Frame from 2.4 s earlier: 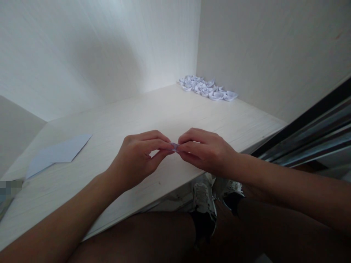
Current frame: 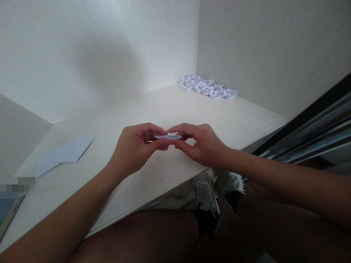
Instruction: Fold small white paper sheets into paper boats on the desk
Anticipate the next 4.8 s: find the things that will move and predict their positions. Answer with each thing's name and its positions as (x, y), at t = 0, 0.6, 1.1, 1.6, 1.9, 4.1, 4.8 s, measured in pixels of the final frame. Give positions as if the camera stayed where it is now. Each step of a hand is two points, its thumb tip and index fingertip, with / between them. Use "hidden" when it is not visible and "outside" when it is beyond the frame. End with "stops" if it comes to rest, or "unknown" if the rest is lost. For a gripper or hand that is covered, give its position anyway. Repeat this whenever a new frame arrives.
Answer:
small white paper boat: (169, 137) (168, 135) (169, 135) (174, 143) (173, 143) (181, 156) (232, 110)
left hand: (172, 141)/(166, 137) (170, 139)/(168, 132) (170, 139)/(171, 133) (171, 144)/(178, 140) (173, 146)/(180, 140) unknown
right hand: (173, 141)/(166, 137) (172, 139)/(170, 134) (173, 138)/(176, 136) (179, 145)/(181, 143) (178, 146)/(181, 142) (184, 160)/(181, 162) (209, 170)/(216, 169)

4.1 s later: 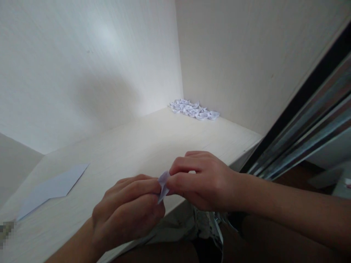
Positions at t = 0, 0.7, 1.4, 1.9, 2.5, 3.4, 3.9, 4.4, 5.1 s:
small white paper boat: (163, 186) (211, 132) (210, 120) stops
right hand: (169, 187)/(167, 189) (198, 192)/(206, 190) (191, 198)/(202, 193) (188, 188)/(203, 184) (189, 173)/(195, 170) (188, 172)/(194, 172) (186, 170)/(191, 166) (186, 166)/(192, 162) (101, 161)/(105, 150)

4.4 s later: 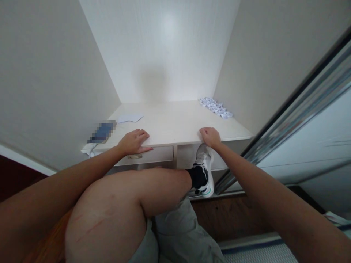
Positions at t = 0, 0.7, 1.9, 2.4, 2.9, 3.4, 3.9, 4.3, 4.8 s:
small white paper sheet: (135, 118) (135, 118) (134, 117) (142, 103) (165, 107) (162, 111) (160, 113) stops
left hand: (151, 148)/(149, 139) (151, 147)/(150, 136) (188, 168)/(188, 164) (179, 149)/(180, 147) (165, 106)/(161, 109) (164, 111)/(161, 111) stops
right hand: (196, 133)/(200, 134) (156, 114)/(157, 109) (135, 119)/(137, 120) (145, 101)/(144, 100) (169, 101)/(171, 102) (166, 107)/(168, 107) stops

